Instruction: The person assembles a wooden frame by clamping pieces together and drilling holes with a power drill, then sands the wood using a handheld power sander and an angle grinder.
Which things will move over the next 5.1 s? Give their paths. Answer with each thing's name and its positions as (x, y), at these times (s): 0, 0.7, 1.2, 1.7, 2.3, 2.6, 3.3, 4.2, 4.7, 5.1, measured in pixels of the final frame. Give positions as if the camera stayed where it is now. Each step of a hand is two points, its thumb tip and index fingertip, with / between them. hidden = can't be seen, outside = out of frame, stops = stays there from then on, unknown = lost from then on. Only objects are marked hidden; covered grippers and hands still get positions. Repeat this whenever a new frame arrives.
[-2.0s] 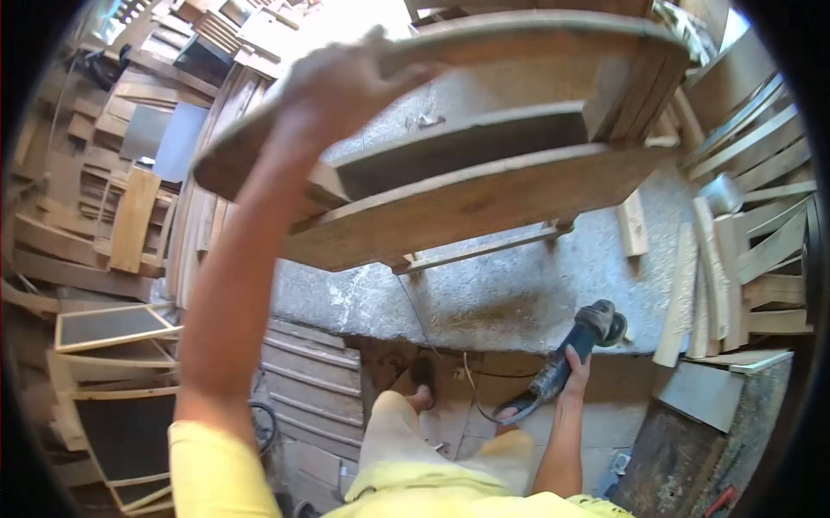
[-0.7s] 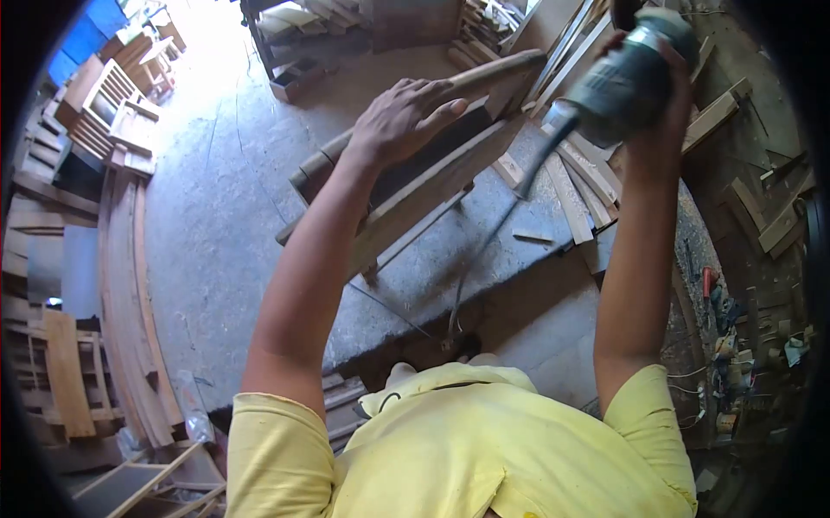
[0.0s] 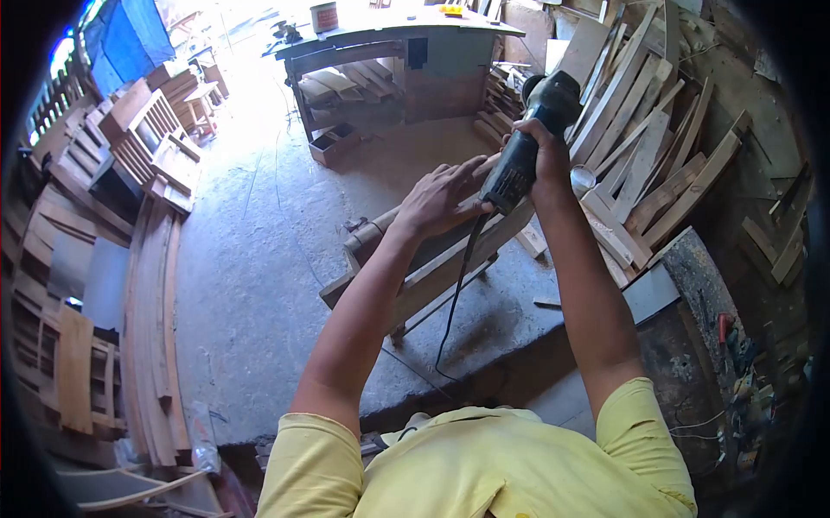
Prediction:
wooden armrest frame: (434, 249) (440, 229) (423, 220) (398, 228) (409, 230) (413, 230) (429, 232) (445, 236) (443, 237) (437, 244)
teal angle grinder: (532, 140) (567, 270) (469, 327) (407, 345) (442, 322) (442, 322) (453, 311) (494, 279) (497, 275) (508, 266)
left hand: (494, 212)/(483, 156) (424, 209)/(393, 195) (387, 194)/(356, 185) (419, 238)/(397, 219) (418, 245)/(394, 221) (418, 244)/(392, 219) (390, 223)/(359, 198) (361, 222)/(343, 208) (353, 229)/(334, 218) (340, 234)/(324, 222)
right hand: (517, 123)/(523, 125) (567, 262)/(563, 265) (470, 342)/(470, 328) (417, 357)/(415, 340) (444, 334)/(446, 320) (443, 334)/(447, 320) (455, 323)/(458, 310) (495, 291)/(496, 280) (501, 286)/(501, 275) (513, 276)/(512, 264)

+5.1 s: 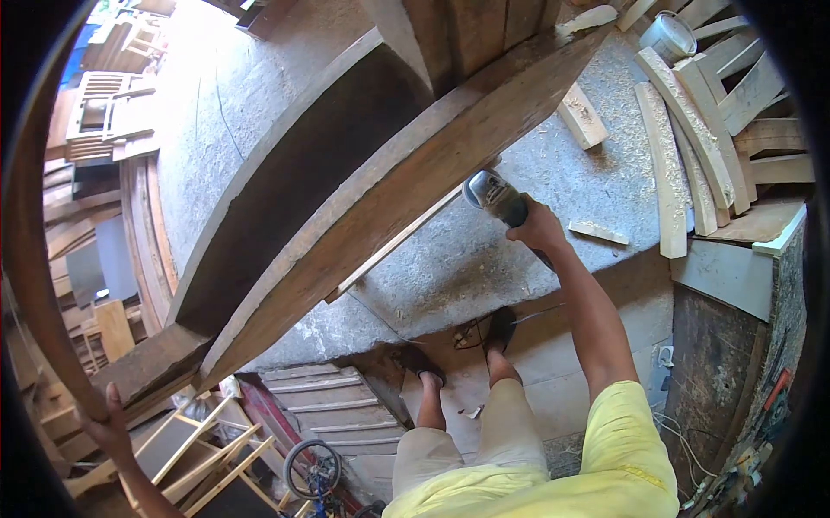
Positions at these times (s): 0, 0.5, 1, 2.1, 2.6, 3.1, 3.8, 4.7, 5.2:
wooden armrest frame: (344, 181) (350, 184) (345, 185) (292, 232) (137, 419) (133, 468) (126, 446) (119, 448) (112, 452)
teal angle grinder: (506, 207) (537, 185) (501, 210) (424, 266) (574, 409) (257, 512) (209, 479) (219, 479) (251, 482)
left hand: (106, 386)/(91, 382) (107, 390)/(88, 379) (111, 389)/(89, 383) (111, 380)/(79, 366) (92, 415)/(93, 395) (123, 460)/(103, 408) (128, 467)/(111, 429) stops
right hand: (511, 236)/(519, 199) (539, 211)/(544, 185) (511, 236)/(516, 202) (433, 291)/(442, 262) (552, 419)/(567, 386) outside/(244, 499) (226, 500)/(192, 460) (236, 500)/(204, 459) (267, 504)/(240, 462)

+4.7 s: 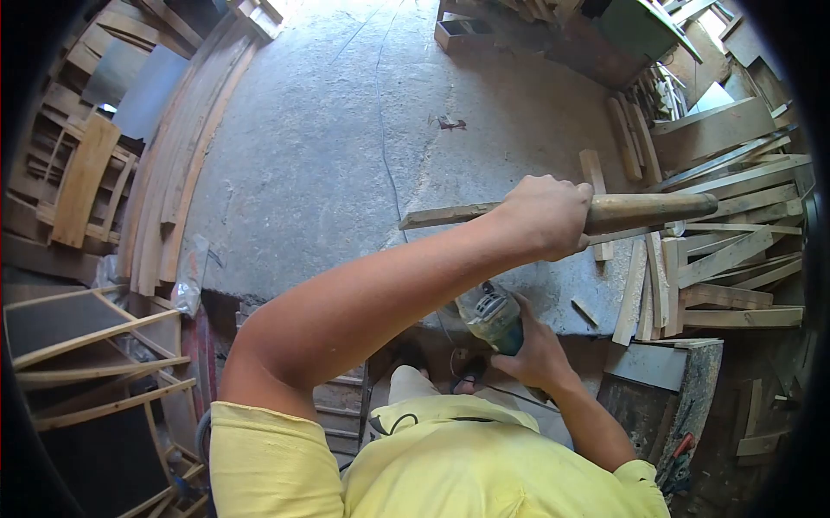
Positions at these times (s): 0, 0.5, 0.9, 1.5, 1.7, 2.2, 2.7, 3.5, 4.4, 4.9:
wooden armrest frame: (571, 223) (589, 219) (604, 220) (653, 219) (657, 221) (654, 221) (650, 222) (629, 223) (620, 223) (616, 224)
teal angle grinder: (501, 326) (585, 303) (596, 298) (665, 269) (629, 271) (668, 268) (668, 267) (697, 259) (689, 257) (704, 254)
left hand: (583, 241)/(572, 208) (588, 240)/(572, 208) (590, 239)/(571, 208) (602, 241)/(584, 201) (600, 243)/(585, 196) (592, 248)/(586, 198) (591, 252)/(591, 201) (572, 255)/(567, 196) (561, 254)/(559, 195) (556, 256)/(558, 196)
right hand: (498, 359)/(516, 295) (575, 330)/(593, 283) (584, 325)/(601, 281) (651, 289)/(662, 261) (631, 304)/(642, 263) (659, 288)/(671, 260) (666, 293)/(675, 260) (695, 275)/(699, 254) (692, 279)/(692, 252) (701, 267)/(705, 247)

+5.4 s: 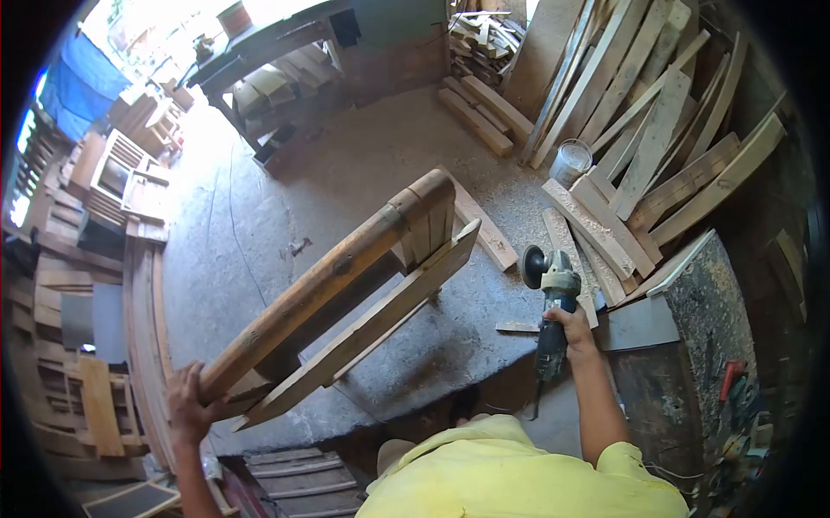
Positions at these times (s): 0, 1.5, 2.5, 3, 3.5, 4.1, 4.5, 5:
wooden armrest frame: (357, 311) (277, 390) (380, 319) (415, 306) (424, 305) (367, 353) (364, 374) (401, 398)
teal angle grinder: (556, 308) (484, 324) (682, 360) (708, 304) (703, 304) stops
left hand: (225, 397)/(202, 362) (377, 376)/(392, 340) (356, 276)/(326, 243) (363, 270)/(346, 262) (374, 280)/(359, 275) (364, 291)/(354, 280) (356, 327)/(350, 313) (246, 391)/(229, 384)
right hand: (548, 312)/(552, 302) (482, 311)/(500, 292) (679, 359)/(691, 351) (694, 315)/(704, 296) (691, 319)/(697, 304) (558, 271)/(565, 232) (469, 331)/(460, 266) (489, 405)/(498, 355)

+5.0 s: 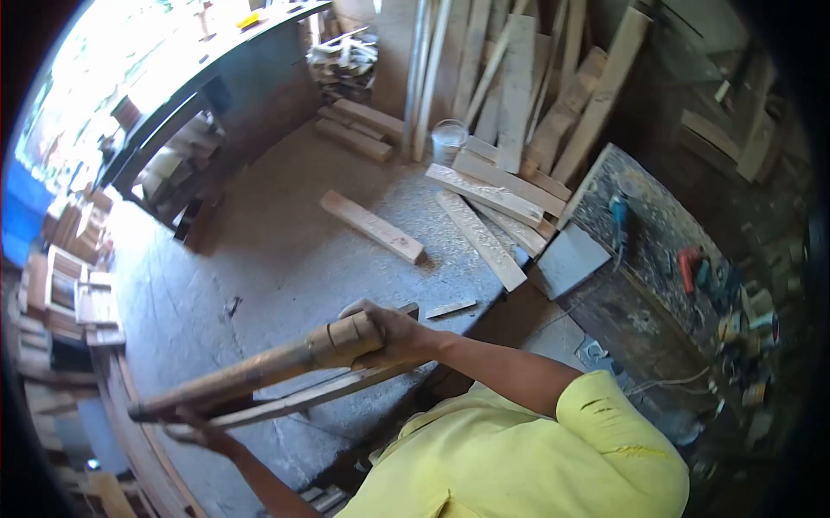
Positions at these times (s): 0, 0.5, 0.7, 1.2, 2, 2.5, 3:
wooden armrest frame: (292, 382) (294, 375) (344, 342) (552, 184) (561, 163) (578, 181) (566, 194)
left hand: (184, 411)/(175, 413) (159, 402)/(162, 370) (171, 341)/(186, 312) (401, 84)/(433, 76) (537, 86)/(547, 101) (582, 123)/(585, 139) (504, 192)/(504, 201)
right hand: (359, 365)/(345, 317) (385, 365)/(374, 326) (455, 338)/(454, 295) (628, 279)/(637, 242) (595, 223)/(602, 215) (626, 239)/(627, 239) (635, 241)/(627, 239)

